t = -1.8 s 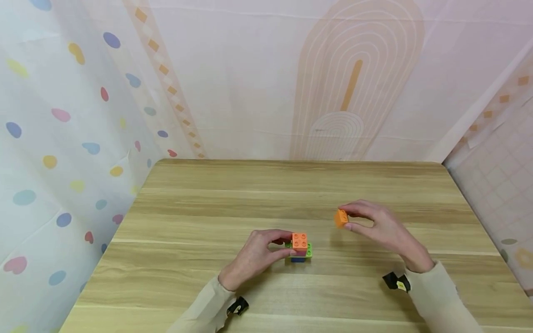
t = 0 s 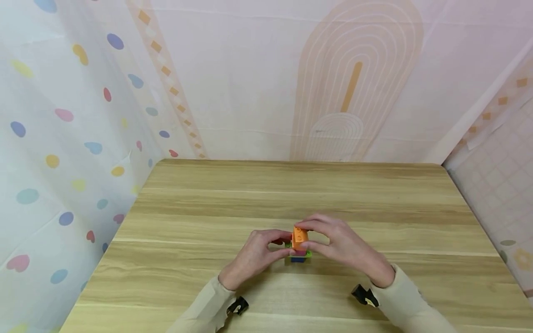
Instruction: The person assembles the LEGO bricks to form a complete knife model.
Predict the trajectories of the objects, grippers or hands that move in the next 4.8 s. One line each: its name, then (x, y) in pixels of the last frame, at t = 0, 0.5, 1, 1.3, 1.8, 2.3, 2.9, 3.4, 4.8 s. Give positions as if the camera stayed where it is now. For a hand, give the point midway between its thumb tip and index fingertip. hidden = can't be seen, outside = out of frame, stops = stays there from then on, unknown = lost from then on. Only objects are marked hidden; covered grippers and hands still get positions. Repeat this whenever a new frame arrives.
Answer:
orange sloped LEGO brick: (301, 236) (300, 236) (300, 236) (299, 236) (299, 236) (300, 235) (300, 236) (299, 236) (301, 213)
multicolored LEGO knife assembly: (299, 253) (299, 252) (299, 253) (298, 252) (299, 253) (299, 253) (299, 253) (299, 253) (301, 240)
left hand: (283, 244) (284, 243) (283, 244) (283, 243) (283, 244) (283, 244) (283, 244) (283, 242) (270, 230)
right hand: (286, 237) (284, 238) (284, 239) (284, 238) (285, 238) (287, 237) (290, 240) (291, 240) (292, 214)

